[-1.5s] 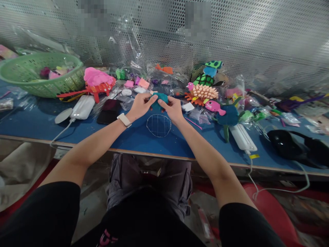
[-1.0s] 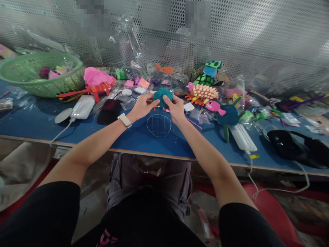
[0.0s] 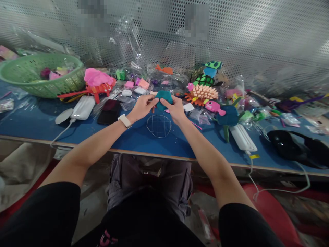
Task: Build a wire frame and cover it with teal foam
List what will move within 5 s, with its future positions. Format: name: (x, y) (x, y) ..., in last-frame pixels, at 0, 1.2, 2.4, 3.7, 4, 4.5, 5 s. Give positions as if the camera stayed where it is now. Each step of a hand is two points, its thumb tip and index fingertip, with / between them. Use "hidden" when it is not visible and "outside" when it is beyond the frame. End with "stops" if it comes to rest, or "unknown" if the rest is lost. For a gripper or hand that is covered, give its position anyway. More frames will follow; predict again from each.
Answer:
flattened teal foam clay disc: (164, 99) (162, 104) (160, 105) (157, 109) stops
left hand: (162, 99)/(155, 106) (163, 103)/(155, 107) (161, 99)/(152, 107) (158, 97)/(148, 107) stops
right hand: (159, 98)/(161, 100) (159, 97)/(162, 102) (165, 91)/(164, 102) (157, 99)/(158, 103) (155, 102)/(157, 106) (153, 103)/(155, 103) (153, 105)/(157, 106)

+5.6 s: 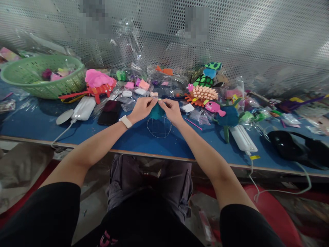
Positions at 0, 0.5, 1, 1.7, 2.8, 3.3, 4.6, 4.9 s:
flattened teal foam clay disc: (157, 110) (158, 107) (161, 101) (163, 107) (167, 101) stops
round wire grid frame: (159, 126) (159, 126) (159, 126) (159, 126) (158, 129) (153, 129) stops
left hand: (158, 98)/(148, 107) (158, 99)/(151, 107) (161, 99)/(156, 103) (153, 111)/(151, 115) (155, 119)/(153, 120) (163, 122)/(163, 114) (168, 132)/(170, 119) (166, 126)/(168, 117)
right hand: (157, 100)/(157, 107) (158, 99)/(159, 103) (166, 94)/(163, 96) (164, 100)/(165, 97) (169, 93)/(172, 93) stops

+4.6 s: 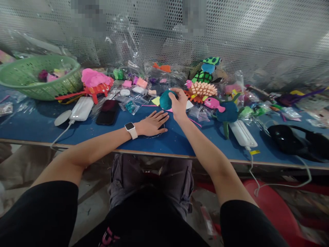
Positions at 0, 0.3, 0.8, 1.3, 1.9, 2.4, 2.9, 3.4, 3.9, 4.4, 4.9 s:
flattened teal foam clay disc: (166, 100) (167, 100) (168, 99) (168, 99) (162, 99) (155, 107) (159, 103) stops
round wire grid frame: (151, 130) (152, 128) (152, 126) (154, 125) (159, 109) (157, 111) (158, 110) (159, 109) (160, 109) (161, 110) (163, 110)
left hand: (167, 130)/(169, 117) (165, 124)/(167, 115) (152, 116)/(152, 117) (156, 117)/(154, 115) (152, 94)/(152, 96) (152, 95)/(154, 95) (154, 96)/(156, 95) (153, 98)/(156, 94) (153, 98)/(156, 93) (159, 98)/(158, 94) (158, 97)/(158, 93)
right hand: (168, 90)/(169, 91) (169, 90)/(170, 91) (171, 90)/(172, 90) (172, 90)/(172, 89) (160, 98)/(162, 87) (153, 106)/(153, 98) (157, 102)/(157, 96) (157, 99)/(158, 97) (157, 97)/(159, 95) (159, 97)/(160, 95) (160, 95)/(163, 93)

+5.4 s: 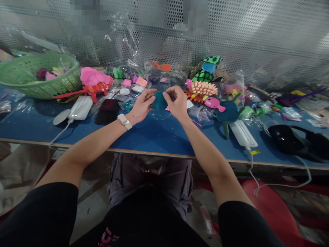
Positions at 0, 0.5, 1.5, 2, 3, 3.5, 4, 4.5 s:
left hand: (157, 95)/(157, 92) (158, 96)/(157, 94) (159, 93)/(157, 97) (159, 93)/(157, 97) (162, 99)/(158, 100) stops
right hand: (162, 91)/(165, 94) (161, 93)/(165, 93) (157, 93)/(158, 97) (157, 93)/(158, 98) (159, 93)/(159, 95) (160, 95)/(159, 94) (161, 94)/(159, 94) (158, 95)/(158, 97)

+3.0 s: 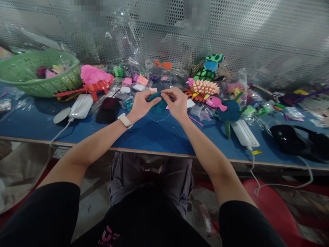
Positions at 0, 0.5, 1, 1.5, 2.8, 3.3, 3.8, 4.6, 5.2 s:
left hand: (164, 98)/(159, 99) (163, 98)/(158, 100) (158, 92)/(156, 99) stops

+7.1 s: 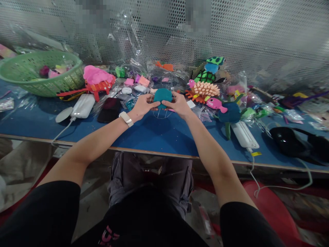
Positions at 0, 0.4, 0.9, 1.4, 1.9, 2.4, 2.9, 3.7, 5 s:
flattened teal foam clay disc: (163, 97) (163, 97) (161, 95) (156, 111) (157, 114) stops
round wire grid frame: (162, 110) (162, 109) (159, 106) (158, 117) (158, 120) stops
small plastic bag of teal clay: (131, 104) (131, 104) (131, 105) (132, 105) (152, 95) (156, 96) stops
left hand: (163, 102)/(160, 100) (163, 101)/(158, 99) (155, 90)/(151, 93) (127, 104)/(135, 102) (150, 101)/(151, 91) (152, 101)/(153, 95) (155, 103)/(154, 96) (153, 102)/(154, 96) (156, 101)/(158, 92)
right hand: (161, 103)/(164, 96) (162, 100)/(165, 100) (167, 89)/(168, 97) (160, 103)/(167, 111) (161, 104)/(165, 110) (161, 96)/(162, 95) (164, 95)/(163, 98) (160, 97)/(159, 98) (156, 103)/(156, 94)

